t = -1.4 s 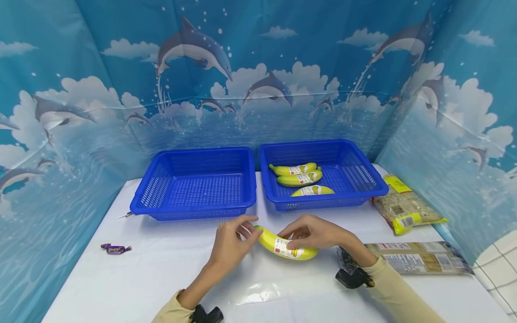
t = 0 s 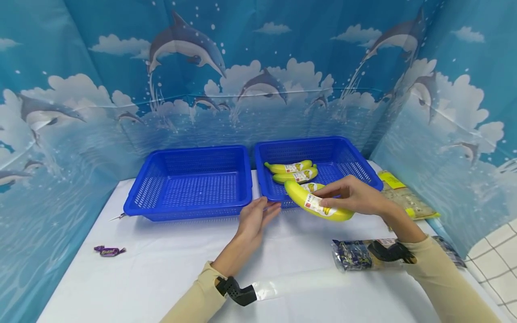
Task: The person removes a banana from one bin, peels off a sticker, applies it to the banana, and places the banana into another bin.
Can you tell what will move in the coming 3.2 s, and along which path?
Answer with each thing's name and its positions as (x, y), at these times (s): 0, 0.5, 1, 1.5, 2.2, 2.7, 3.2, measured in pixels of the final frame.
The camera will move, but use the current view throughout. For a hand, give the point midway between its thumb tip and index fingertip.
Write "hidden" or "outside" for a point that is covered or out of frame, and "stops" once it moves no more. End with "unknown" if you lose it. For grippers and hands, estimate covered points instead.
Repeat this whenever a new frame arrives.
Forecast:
yellow banana with sticker: (316, 205) (318, 185) (319, 158) (323, 155) (325, 160) (329, 166) hidden
right hand: (326, 200) (328, 180) (326, 150) (329, 146) (331, 154) (335, 160) unknown

